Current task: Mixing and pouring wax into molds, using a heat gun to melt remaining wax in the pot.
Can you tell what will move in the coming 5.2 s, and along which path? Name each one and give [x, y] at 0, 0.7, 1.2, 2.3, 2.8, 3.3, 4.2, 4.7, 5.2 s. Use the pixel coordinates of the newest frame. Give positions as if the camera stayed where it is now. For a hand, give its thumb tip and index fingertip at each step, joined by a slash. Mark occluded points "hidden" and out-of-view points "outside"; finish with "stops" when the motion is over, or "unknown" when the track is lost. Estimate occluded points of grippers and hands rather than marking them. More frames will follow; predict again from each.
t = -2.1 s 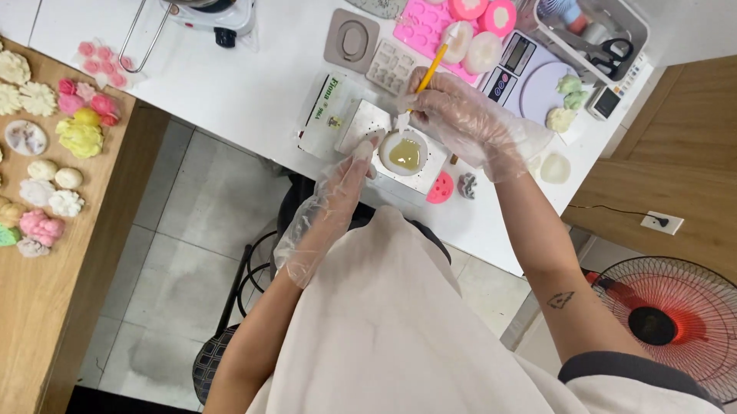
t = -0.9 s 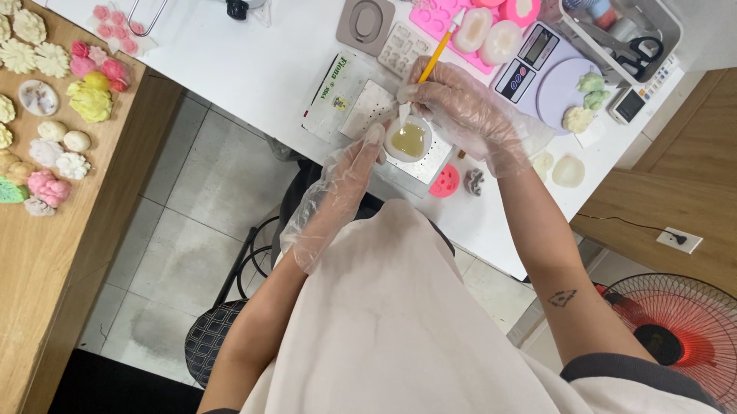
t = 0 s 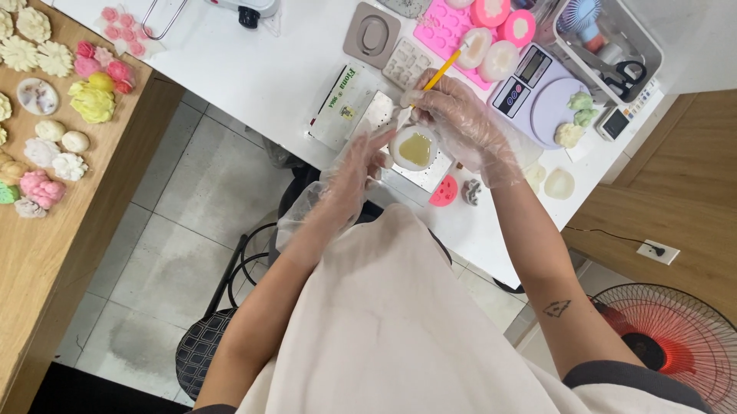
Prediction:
yellow sculpting tool with white tips: [438, 76] outside outside [506, 139] [503, 127] [490, 114] [459, 107] stops
left hand: [364, 133]/[394, 136] [222, 35]/[269, 21] [205, 25]/[250, 10] [405, 129]/[412, 125] [392, 151]/[407, 153] [391, 157]/[401, 154] [397, 167]/[410, 157] [406, 166]/[416, 160] [405, 164]/[409, 177]
right hand: [415, 94]/[415, 95] outside outside [487, 133]/[479, 136] [479, 131]/[472, 132] [462, 125]/[458, 126] [439, 127]/[432, 123] stops

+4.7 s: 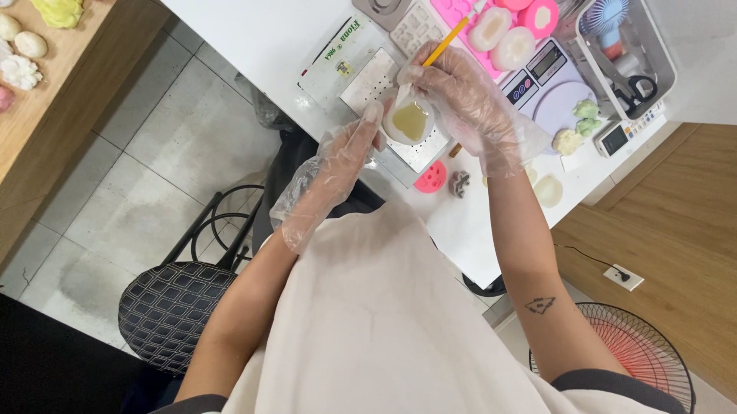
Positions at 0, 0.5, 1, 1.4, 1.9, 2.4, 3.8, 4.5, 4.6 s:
yellow sculpting tool with white tips: [440, 49] [443, 50] [463, 44] [454, 46] [447, 45] [452, 67] [457, 59] outside outside
left hand: [376, 110]/[393, 113] [378, 109]/[384, 134] [371, 108]/[391, 106] [374, 107]/[383, 123] [368, 103]/[391, 104] [356, 113]/[382, 113] [360, 80]/[394, 92] outside outside
right hand: [414, 71]/[410, 71] [418, 69]/[410, 69] [438, 64]/[436, 57] [427, 64]/[422, 60] [420, 67]/[413, 64] [421, 88]/[419, 87] [423, 70]/[418, 73] outside outside

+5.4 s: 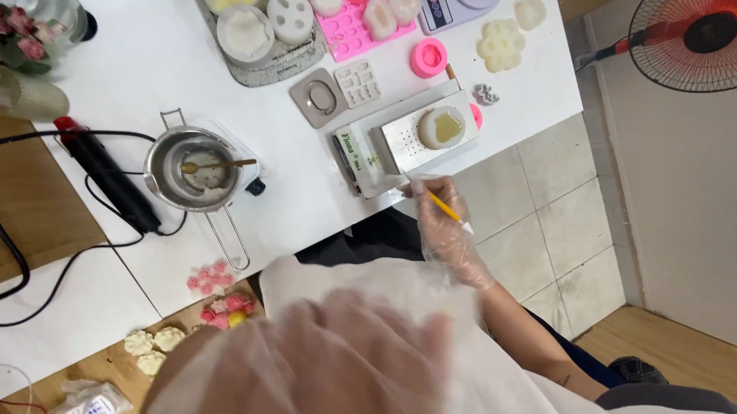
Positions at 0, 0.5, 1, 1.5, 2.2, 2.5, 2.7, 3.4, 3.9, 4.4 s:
yellow sculpting tool with white tips: [439, 202] [477, 194] [525, 130] [561, 108] outside [430, 108] [350, 141] [269, 138] [306, 133] [306, 133]
steel melting pot with wire handle: [192, 168] [192, 168] [192, 168] [192, 168] [192, 168] [192, 168] [192, 168] [192, 168] [205, 175] [211, 171]
left hand: [245, 208]/[255, 212] [333, 216]/[322, 223] [435, 177]/[411, 182] [439, 164]/[416, 177] [393, 215]/[383, 213] [344, 240]/[334, 247] [269, 264]/[266, 265] [219, 256]/[206, 257] [248, 258]/[248, 266] [272, 270]/[274, 288]
right hand: [412, 185]/[414, 186] [467, 169]/[465, 167] [520, 106]/[529, 97] [577, 78]/[563, 73] [622, 18]/outside [404, 112]/[395, 89] [323, 140]/[321, 133] [251, 152]/[272, 155] [219, 238]/[238, 253] [401, 188]/[391, 172]

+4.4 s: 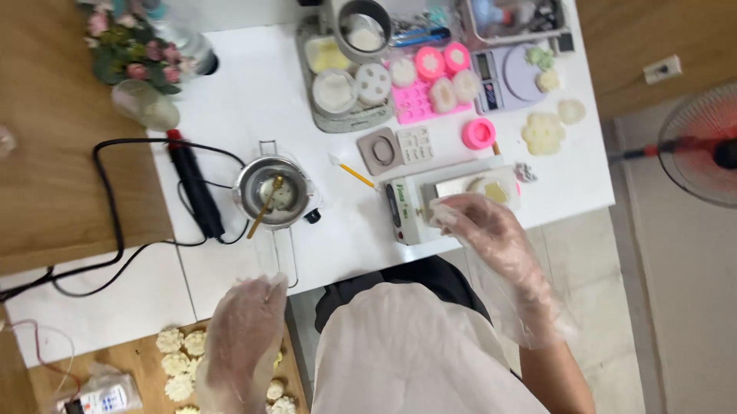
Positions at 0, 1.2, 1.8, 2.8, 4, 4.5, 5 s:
black heat gun with red nozzle: [195, 185] [196, 157] [197, 223] [296, 269] [383, 141] [383, 150] [380, 157]
left hand: [308, 272]/[302, 292] [213, 170]/[191, 176] [191, 251]/[202, 234] unknown
right hand: [438, 224]/[431, 210] [412, 221]/[411, 207] [274, 263]/[255, 231] [282, 335]/[251, 359] [433, 115]/[449, 109] [437, 121]/[421, 119] [434, 126]/[410, 136]

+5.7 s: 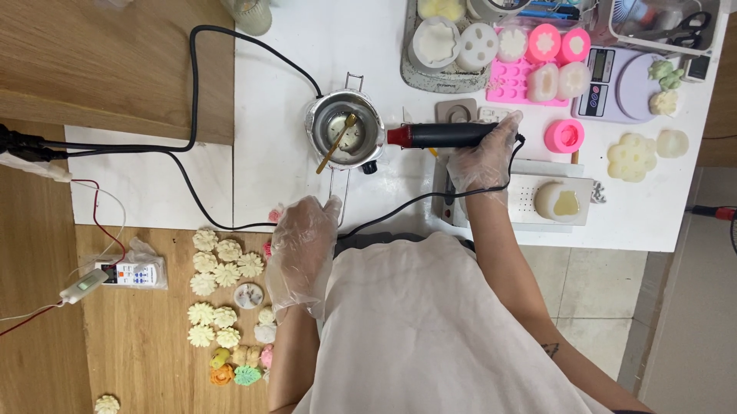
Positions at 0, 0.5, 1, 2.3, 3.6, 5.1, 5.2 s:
small gold spoon: [336, 144] [336, 144] [336, 144] [326, 132] stops
left hand: [335, 211]/[319, 214] [329, 215]/[321, 207] [339, 195]/[319, 201] [310, 148]/[305, 160] [321, 193]/[311, 190] [325, 200]/[316, 210] [324, 199]/[316, 208]

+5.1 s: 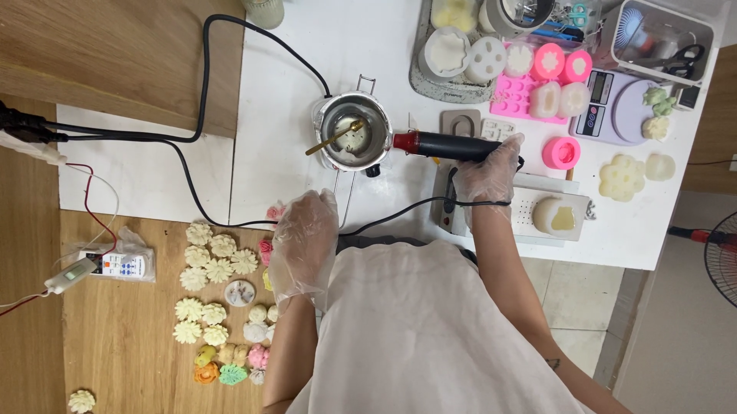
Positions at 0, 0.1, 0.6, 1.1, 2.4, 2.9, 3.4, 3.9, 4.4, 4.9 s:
black heat gun with red nozzle: [456, 147] [455, 147] [456, 147] [455, 144] [459, 140] [460, 144] [462, 145] [459, 144] [470, 135] [478, 120]
right hand: [525, 137]/[494, 129] [524, 137]/[493, 129] [524, 136]/[494, 131] [525, 135]/[498, 132] [532, 131]/[504, 128] [533, 131]/[499, 129] [536, 129]/[504, 126] [539, 126]/[506, 124] [544, 123]/[527, 113] [490, 117]/[550, 96]

